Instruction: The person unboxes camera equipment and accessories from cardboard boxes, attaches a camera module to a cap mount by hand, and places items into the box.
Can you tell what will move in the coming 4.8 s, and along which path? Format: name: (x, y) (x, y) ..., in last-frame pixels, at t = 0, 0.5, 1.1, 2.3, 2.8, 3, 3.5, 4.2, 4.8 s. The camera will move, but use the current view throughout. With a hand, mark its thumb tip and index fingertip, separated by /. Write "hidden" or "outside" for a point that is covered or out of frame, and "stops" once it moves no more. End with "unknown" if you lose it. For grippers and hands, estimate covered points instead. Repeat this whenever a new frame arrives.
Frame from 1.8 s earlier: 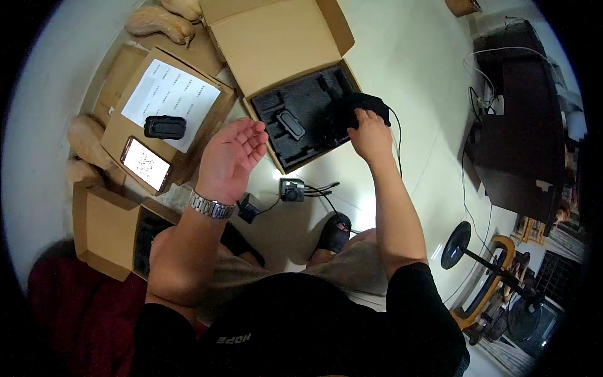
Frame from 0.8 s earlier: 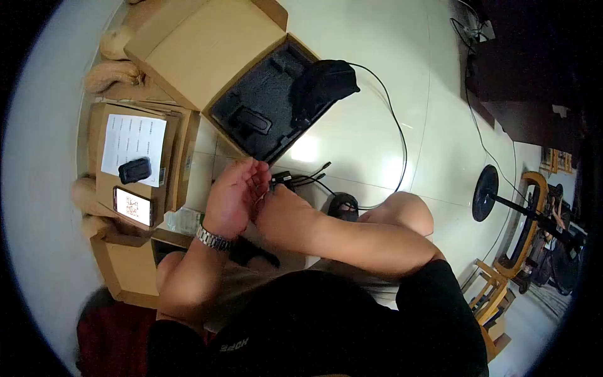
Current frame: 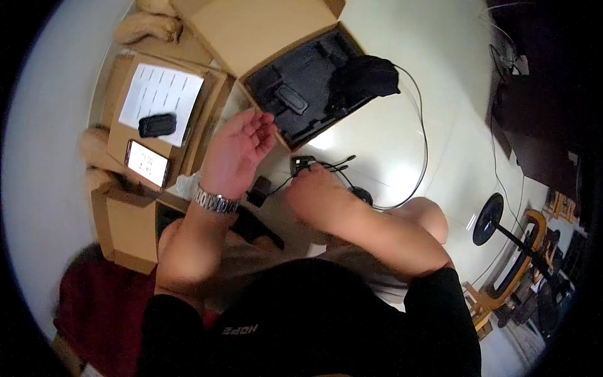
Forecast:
left hand: (245, 115)/(257, 115) (233, 109)/(243, 111) (226, 107)/(237, 108) (223, 110)/(234, 110) (232, 108)/(243, 109) stops
right hand: (304, 206)/(306, 202) (340, 141)/(342, 131) (331, 150)/(331, 138) (329, 153)/(330, 141) (325, 154)/(327, 140) (323, 154)/(325, 142) (322, 158)/(321, 141) (320, 160)/(319, 144) (319, 162)/(319, 146)

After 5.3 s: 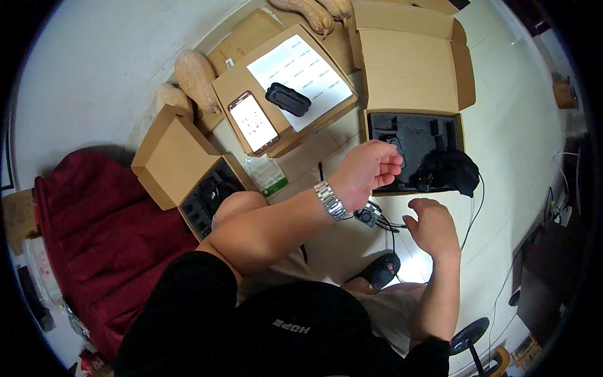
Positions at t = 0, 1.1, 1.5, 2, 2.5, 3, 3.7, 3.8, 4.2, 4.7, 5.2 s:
left hand: (393, 146)/(394, 152) (393, 147)/(395, 153) (392, 149)/(395, 154) (392, 146)/(395, 155) (399, 157)/(401, 164) (402, 159)/(404, 166) stops
right hand: (409, 220)/(413, 207) (408, 219)/(413, 207) (407, 218)/(413, 210) (402, 219)/(401, 212) (405, 225)/(405, 219) (404, 225)/(405, 220) (400, 223)/(399, 217) (400, 223)/(399, 218) (402, 226)/(403, 221) stops

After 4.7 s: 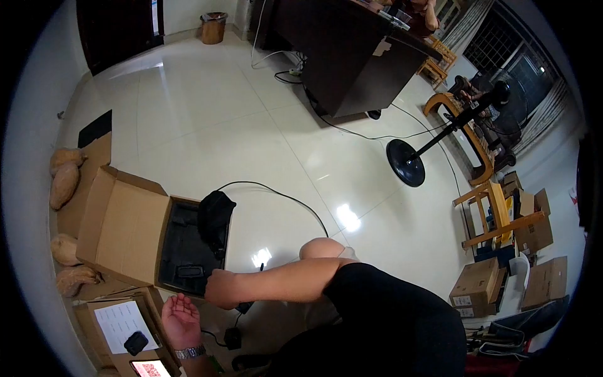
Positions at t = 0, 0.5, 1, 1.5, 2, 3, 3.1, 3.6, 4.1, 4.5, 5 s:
left hand: (168, 298)/(174, 298) (168, 298)/(174, 298) (168, 298)/(174, 299) (168, 299)/(174, 299) (168, 299)/(174, 299) (227, 302)/(237, 300) (229, 302)/(236, 300) (244, 308)/(245, 313) (242, 313)/(242, 316) stops
right hand: (227, 300)/(225, 297) (227, 301)/(226, 297) (226, 300)/(225, 298) (228, 302)/(226, 298) (227, 302)/(226, 299) (196, 276)/(196, 281) (196, 271)/(195, 276) (196, 266)/(195, 270) (197, 265)/(195, 272) (194, 268)/(193, 274) (191, 274)/(193, 279)

